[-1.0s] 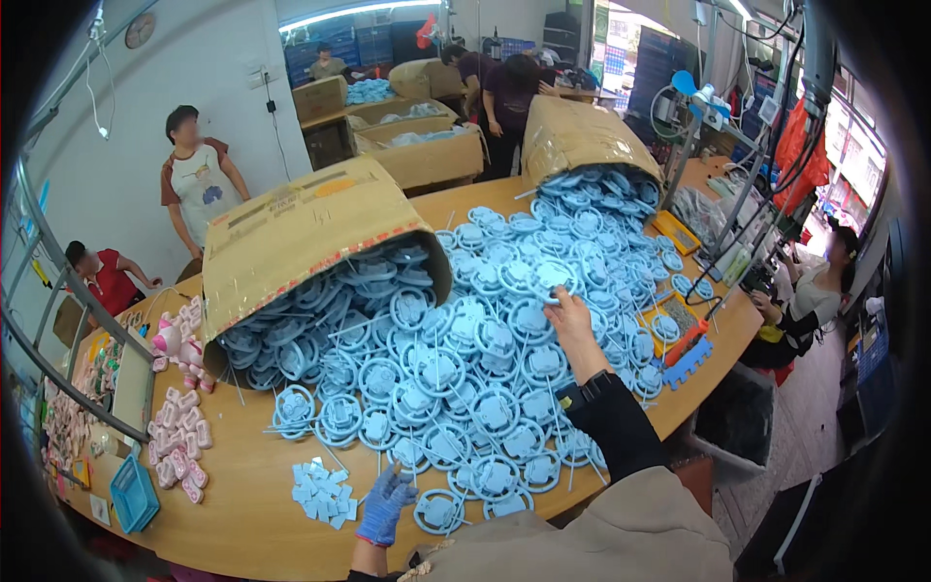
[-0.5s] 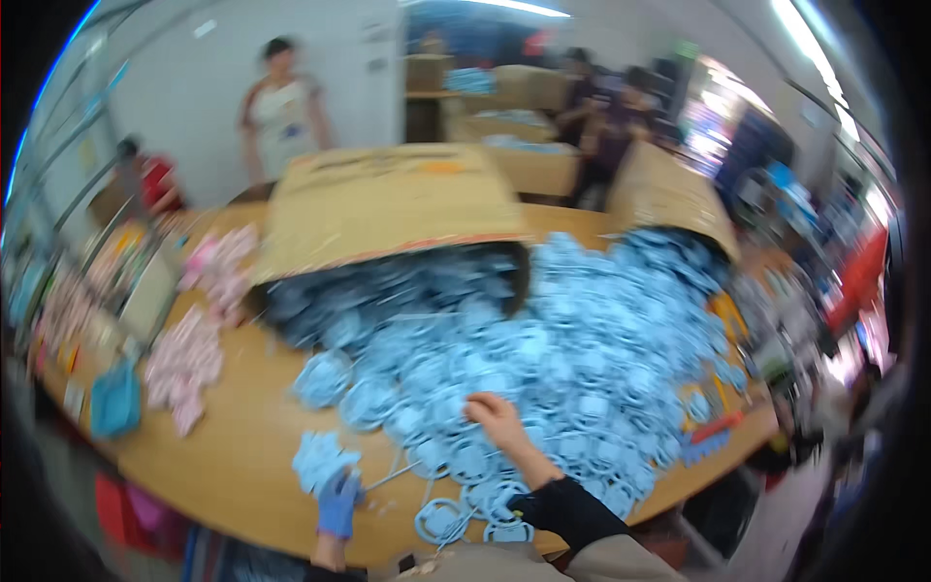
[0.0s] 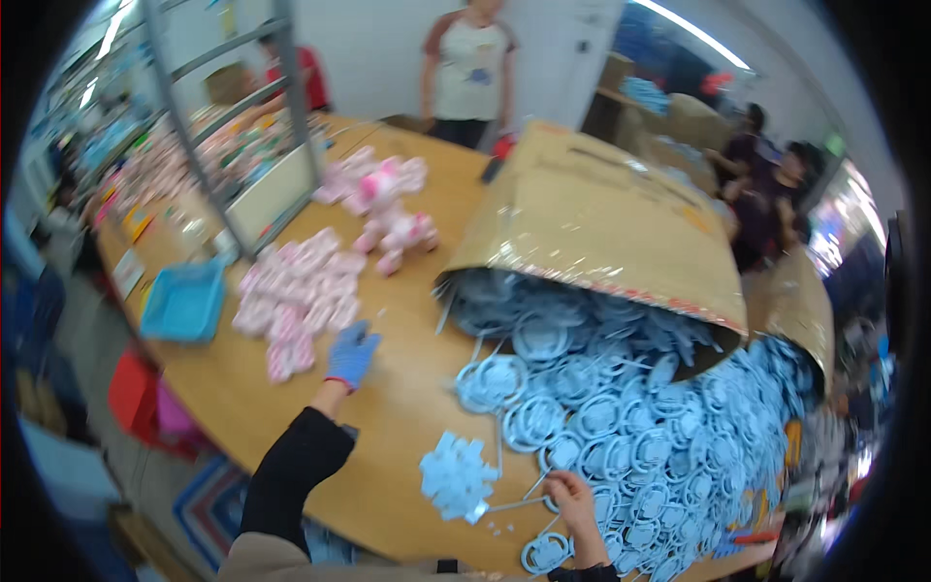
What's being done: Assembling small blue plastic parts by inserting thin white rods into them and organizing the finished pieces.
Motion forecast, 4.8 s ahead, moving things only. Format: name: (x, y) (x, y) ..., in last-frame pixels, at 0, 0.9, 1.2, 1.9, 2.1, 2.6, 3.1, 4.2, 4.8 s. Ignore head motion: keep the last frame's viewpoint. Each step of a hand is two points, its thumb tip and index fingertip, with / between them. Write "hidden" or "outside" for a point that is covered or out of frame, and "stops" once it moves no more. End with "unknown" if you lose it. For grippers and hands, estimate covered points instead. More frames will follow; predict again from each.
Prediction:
pink and white toy cat: (390, 221) (383, 208) (369, 183) (804, 254) (811, 326) (753, 326) (634, 335) (406, 230) (377, 234)
blue plastic ring part with thin rod: hidden hidden hidden hidden hidden hidden hidden (531, 416) (462, 426)
left hand: (372, 339)/(362, 325) (367, 218)/(387, 219) (356, 188)/(378, 196) (760, 243)/(766, 218) (772, 293)/(785, 303) (722, 307)/(732, 321) (497, 332)/(578, 260) (402, 218)/(431, 219) (351, 262)/(350, 260)
right hand: (550, 484)/(546, 478) (494, 484)/(497, 480) (488, 480)/(490, 474) (716, 440)/(797, 377) (691, 436)/(760, 386) (679, 453)/(734, 409) (760, 283)/(759, 262) (542, 442)/(552, 424) (470, 439)/(495, 417)

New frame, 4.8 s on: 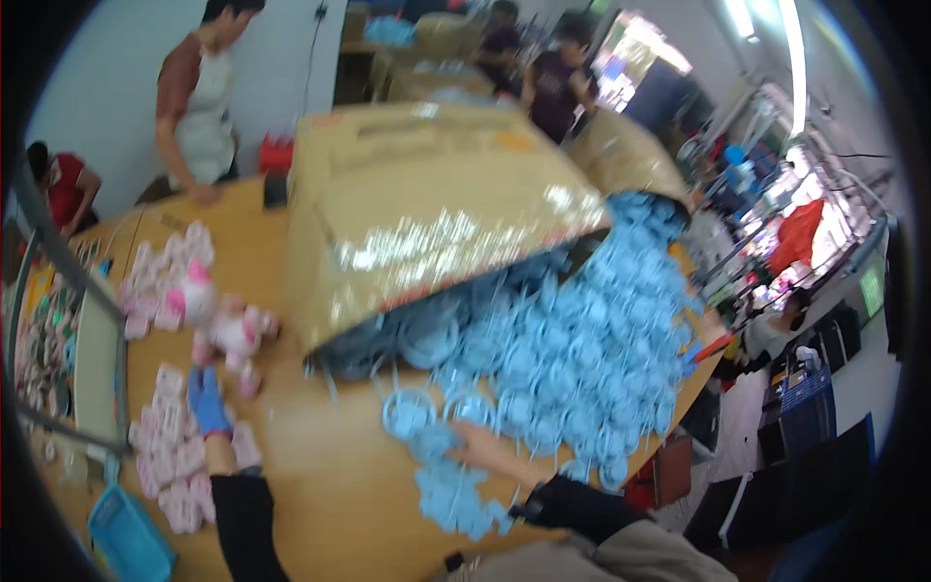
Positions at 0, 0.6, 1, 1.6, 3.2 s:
blue plastic ring part with thin rod: (433, 444) (460, 520) (449, 566) (495, 516) hidden
left hand: (216, 364)/(213, 361) (423, 515)/(454, 495) (440, 576)/(438, 552) (511, 528)/(495, 506) (288, 388)/(241, 367)
right hand: (450, 450)/(453, 416) (500, 523)/(482, 528) (477, 472)/(473, 465) (512, 517)/(500, 512) (588, 382)/(578, 377)

